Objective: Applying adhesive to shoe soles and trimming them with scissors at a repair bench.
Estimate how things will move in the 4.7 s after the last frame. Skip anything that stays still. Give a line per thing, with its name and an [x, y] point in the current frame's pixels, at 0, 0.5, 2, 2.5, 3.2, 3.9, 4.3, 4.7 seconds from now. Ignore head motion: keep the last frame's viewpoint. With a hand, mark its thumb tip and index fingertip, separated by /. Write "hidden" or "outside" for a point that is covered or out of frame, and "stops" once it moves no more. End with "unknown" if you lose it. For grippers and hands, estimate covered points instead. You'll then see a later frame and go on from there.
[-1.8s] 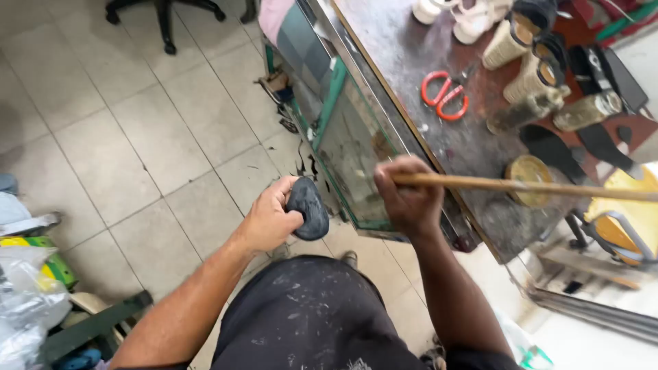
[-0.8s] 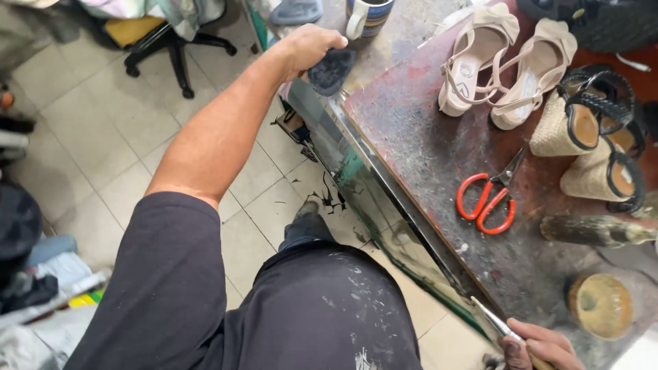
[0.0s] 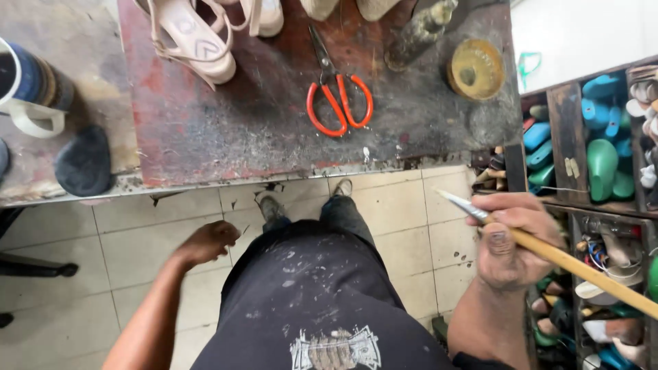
long wooden glue brush: [571, 265] outside [435, 84] stops
left hand: [238, 231]/[237, 239] [282, 232]/[275, 237] [329, 266]/[312, 253] [383, 234]/[359, 228] [474, 218]/[445, 204] outside outside outside
right hand: [497, 227]/[495, 220] [640, 166]/[643, 143] [529, 81]/[539, 73] outside outside outside outside outside

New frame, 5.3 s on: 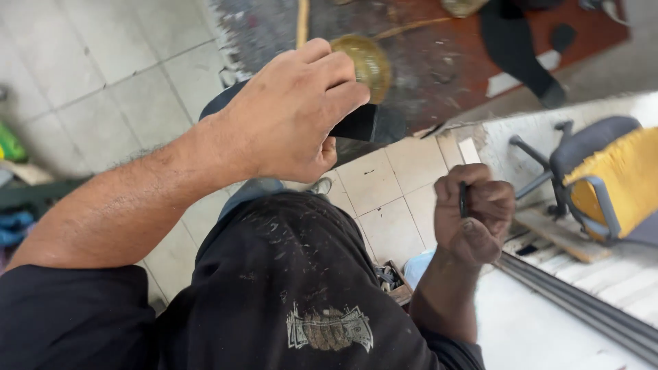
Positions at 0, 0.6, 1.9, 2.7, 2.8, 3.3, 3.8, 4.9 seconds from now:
black shoe sole: [344, 120] [212, 138] [149, 108] [146, 112] [146, 113] [138, 108] [149, 120] [180, 131]
small black textured heel piece: [463, 199] [221, 137] [168, 99] [165, 105] [167, 106] [150, 90] [169, 86] [194, 98]
left hand: [321, 134]/[350, 102] [195, 151]/[191, 127] [151, 128]/[143, 89] [139, 131]/[140, 96] [138, 128]/[141, 94] [145, 121]/[134, 90] [162, 129]/[136, 95] [184, 148]/[163, 110]
right hand: [466, 222]/[481, 196] [231, 158]/[228, 118] [174, 122]/[170, 80] [168, 127]/[165, 84] [168, 127]/[168, 84] [157, 128]/[163, 75] [164, 99]/[193, 66] [194, 85]/[209, 100]

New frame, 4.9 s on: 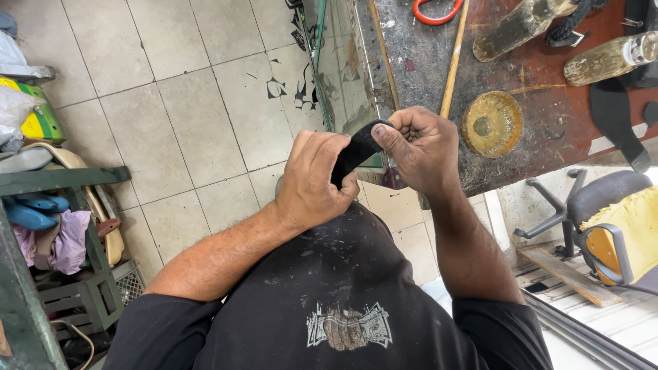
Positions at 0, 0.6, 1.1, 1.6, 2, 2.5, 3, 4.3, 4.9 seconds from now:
black shoe sole: [352, 156] [335, 170] [331, 174] [317, 200] [333, 196] [319, 108] [266, 81] [309, 141] outside
small black textured heel piece: [374, 131] [372, 146] [365, 149] [366, 148] [361, 137] hidden hidden hidden hidden
left hand: [347, 170]/[353, 138] [344, 184]/[347, 148] [341, 187]/[345, 153] [352, 146]/[343, 165] [342, 139]/[338, 161] [293, 134]/[296, 98] [299, 127]/[252, 75] [329, 159]/[326, 128] [425, 1]/outside
right hand: [380, 120]/[387, 134] [382, 125]/[377, 149] [370, 134]/[378, 149] [376, 131]/[375, 156] [365, 142]/[368, 170] [348, 147]/[325, 136] [319, 137]/[322, 159] [332, 122]/[350, 155] [599, 164]/[621, 156]

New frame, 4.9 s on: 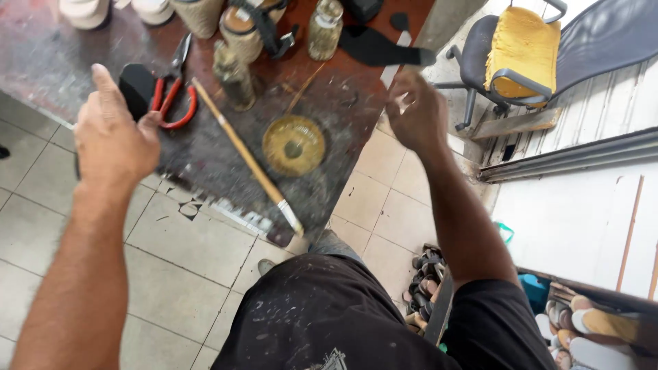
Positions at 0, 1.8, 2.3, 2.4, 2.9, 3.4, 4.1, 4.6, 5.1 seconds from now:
black shoe sole: [132, 95] [87, 134] hidden hidden hidden hidden hidden hidden hidden
black shoe sole: [380, 48] [366, 133] outside outside outside outside outside outside outside
small black textured heel piece: [399, 21] hidden [216, 347] [189, 359] [176, 348] [187, 336] [191, 336] [190, 340] [197, 335]
left hand: [157, 118]/[100, 73] [379, 160]/[395, 113] [174, 363]/[158, 357] outside outside outside/[149, 366] outside/[156, 364] outside/[154, 360] outside/[159, 369]

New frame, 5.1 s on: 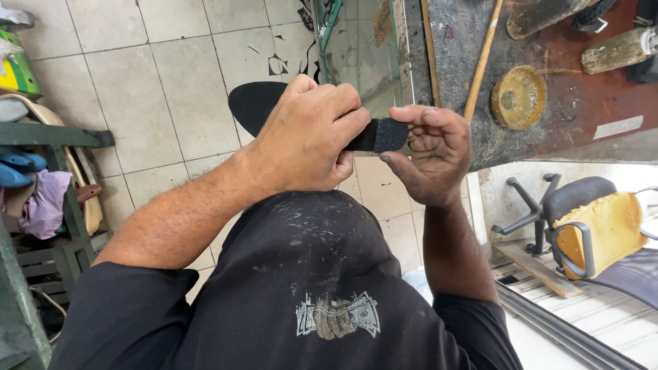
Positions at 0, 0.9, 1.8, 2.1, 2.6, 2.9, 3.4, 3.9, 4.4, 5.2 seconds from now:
black shoe sole: [269, 107] [330, 148] [330, 153] [328, 156] [340, 137] [331, 173] [326, 175] [320, 174] [318, 177] [322, 181]
small black textured heel piece: [391, 135] [358, 90] [358, 97] [361, 102] [366, 110] [360, 112] [350, 115] [346, 117] [344, 124] [347, 123]
left hand: [340, 143]/[352, 127] [323, 136]/[354, 137] [323, 138]/[353, 135] [320, 128]/[354, 130] [356, 151]/[345, 117] [346, 151]/[347, 125] [336, 143]/[340, 123] [340, 123]/[341, 108] [338, 127]/[337, 119] [339, 120]/[333, 136]
right hand: [388, 159]/[429, 118] [365, 128]/[376, 108] [363, 129]/[371, 111] [368, 123]/[371, 104] [380, 128]/[394, 97] [376, 119]/[382, 105] [365, 122]/[369, 107] [355, 128]/[362, 110] [344, 125]/[346, 120] [355, 113]/[352, 139]

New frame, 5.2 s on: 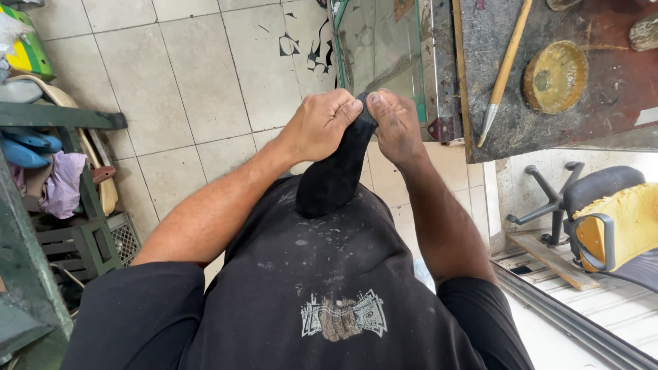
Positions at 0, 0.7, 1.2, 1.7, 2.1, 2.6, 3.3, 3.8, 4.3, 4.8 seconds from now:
black shoe sole: [337, 166] [328, 162] [325, 166] [271, 143] [207, 104] outside outside outside outside outside
small black textured heel piece: [365, 105] [356, 97] [340, 103] [318, 111] [230, 64] outside hidden hidden hidden hidden
left hand: [356, 101]/[350, 119] [341, 89]/[338, 116] [353, 124]/[321, 138] [310, 114]/[282, 123] [223, 55]/[188, 70] outside outside outside outside outside
right hand: [374, 94]/[369, 122] [350, 101]/[354, 114] [361, 105]/[360, 143] [333, 82]/[328, 86] outside outside outside outside outside outside

